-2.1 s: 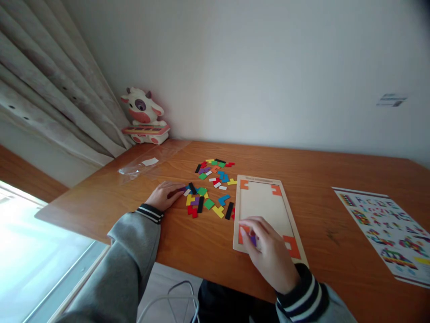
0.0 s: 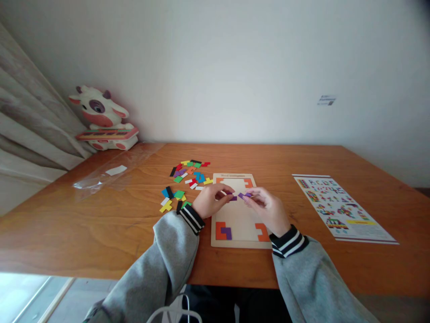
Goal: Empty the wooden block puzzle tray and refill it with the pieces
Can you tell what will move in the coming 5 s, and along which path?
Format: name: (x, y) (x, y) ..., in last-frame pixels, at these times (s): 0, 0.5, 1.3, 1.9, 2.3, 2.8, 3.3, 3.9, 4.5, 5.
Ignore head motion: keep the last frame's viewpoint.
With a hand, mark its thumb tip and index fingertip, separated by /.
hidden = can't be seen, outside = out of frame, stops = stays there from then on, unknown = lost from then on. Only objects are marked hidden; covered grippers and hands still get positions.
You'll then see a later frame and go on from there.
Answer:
purple zigzag puzzle piece: (232, 198) (247, 229) (254, 230) (254, 223) (253, 229) (258, 232) (255, 231) stops
purple zigzag puzzle piece: (245, 196) (259, 201) (258, 206) stops
left hand: (235, 197)/(234, 194) (252, 226)/(253, 227) (249, 247)/(258, 238) (247, 229)/(257, 230) (253, 237)/(256, 230) (258, 240)/(260, 240) (257, 240)/(258, 237) (256, 237)/(256, 236) (253, 236)/(256, 235) (250, 230)/(255, 232)
right hand: (245, 198)/(247, 195) (258, 203)/(257, 203) (259, 222)/(253, 209) stops

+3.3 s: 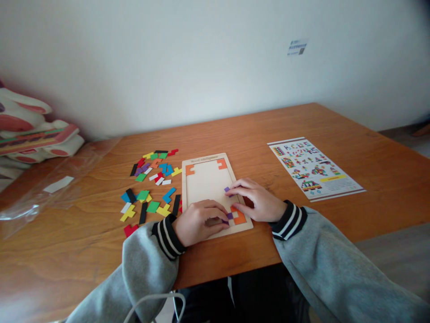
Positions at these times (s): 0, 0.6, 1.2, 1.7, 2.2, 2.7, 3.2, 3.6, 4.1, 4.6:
purple zigzag puzzle piece: (228, 190) (228, 191) (228, 191) (228, 191) (228, 191) (227, 166) (224, 159) (225, 157) (220, 160) (218, 158)
left hand: (230, 227)/(231, 223) (228, 225)/(229, 223) (226, 223)/(229, 221) (222, 219)/(228, 219) (228, 223)/(231, 226) (219, 212)/(222, 215) (219, 212)/(221, 212) (217, 215)/(222, 214) stops
right hand: (233, 205)/(225, 196) (234, 206)/(225, 196) (233, 206)/(225, 196) (233, 205)/(225, 196) (233, 204)/(226, 196) (225, 169)/(226, 166) (227, 164)/(222, 163) (223, 166)/(221, 160) (218, 161)/(216, 161) (219, 158)/(221, 154)

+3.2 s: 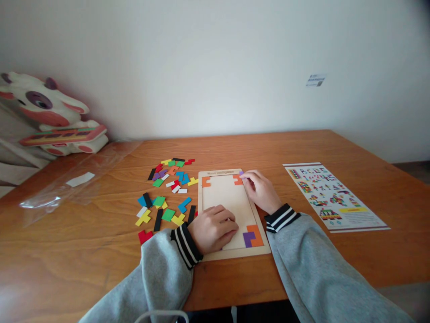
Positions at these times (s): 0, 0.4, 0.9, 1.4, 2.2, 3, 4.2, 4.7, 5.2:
purple zigzag puzzle piece: (243, 175) (244, 173) (239, 175) (237, 173) (245, 172) (237, 176) (226, 184) hidden hidden
left hand: (237, 229)/(238, 229) (234, 232)/(239, 232) (234, 232)/(238, 231) (234, 233)/(238, 232) (233, 232)/(238, 231) (234, 233)/(239, 232) (225, 193)/(229, 189) (238, 195)/(235, 180) (242, 197)/(238, 177)
right hand: (246, 180)/(240, 179) (241, 182)/(239, 175) (237, 176)/(235, 176) (239, 174)/(240, 170) (240, 173)/(237, 171) (234, 176)/(229, 173) (241, 182)/(236, 176) stops

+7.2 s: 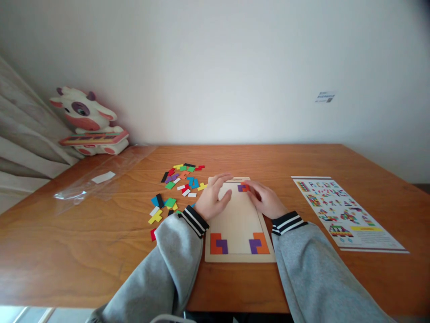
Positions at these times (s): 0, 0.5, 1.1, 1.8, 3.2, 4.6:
purple zigzag puzzle piece: (241, 188) (241, 188) (233, 193) (232, 187) (238, 186) (240, 185)
left hand: (231, 191)/(234, 178) (211, 195)/(215, 191) (217, 202)/(220, 199) (239, 201)/(239, 191) (243, 202)/(241, 189) (188, 178)/(188, 173)
right hand: (249, 192)/(242, 183) (250, 191)/(244, 183) (237, 199)/(229, 198) (246, 194)/(239, 187) stops

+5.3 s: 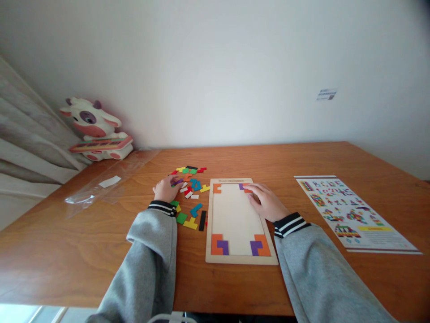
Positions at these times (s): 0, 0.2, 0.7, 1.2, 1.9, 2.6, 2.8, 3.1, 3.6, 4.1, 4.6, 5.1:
purple zigzag puzzle piece: (177, 181) (179, 180) (218, 188) (228, 192) (230, 196) (230, 196) (228, 189) (227, 186) (226, 185) (222, 184) stops
left hand: (182, 183)/(178, 177) (183, 183)/(180, 179) (220, 189)/(221, 189) (226, 194)/(227, 195) (228, 197)/(227, 198) (222, 206)/(230, 202) (225, 204)/(232, 195) (226, 203)/(234, 196) (229, 205)/(234, 195) (229, 206)/(230, 192) stops

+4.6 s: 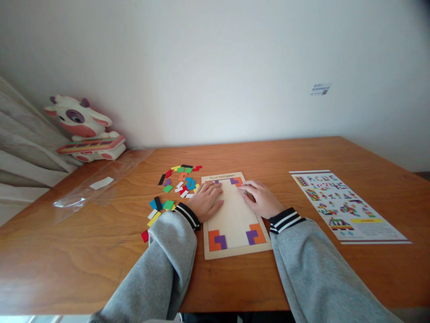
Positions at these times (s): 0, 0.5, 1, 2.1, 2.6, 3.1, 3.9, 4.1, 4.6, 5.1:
wooden puzzle tray: (230, 212) (230, 212) (230, 212) (230, 212) (234, 218) (237, 226) (236, 227) (236, 227) (235, 222) (236, 221)
purple zigzag puzzle piece: (216, 181) (217, 181) (216, 183) (216, 183) (218, 185) (222, 192) (218, 192) stops
left hand: (222, 202)/(223, 194) (222, 202)/(224, 192) (215, 194)/(214, 184) (215, 195)/(219, 190) (219, 200)/(224, 192) (216, 202)/(219, 197) (217, 204)/(219, 198) (216, 204)/(218, 200) (214, 200)/(217, 195) (214, 199)/(217, 194)
right hand: (244, 194)/(237, 190) (244, 193)/(237, 191) (244, 194)/(237, 192) (243, 194)/(238, 192) (250, 199)/(240, 193) (228, 193)/(224, 193) (229, 197)/(217, 195) (230, 198)/(214, 194) (247, 185)/(244, 182) (242, 192)/(238, 191)

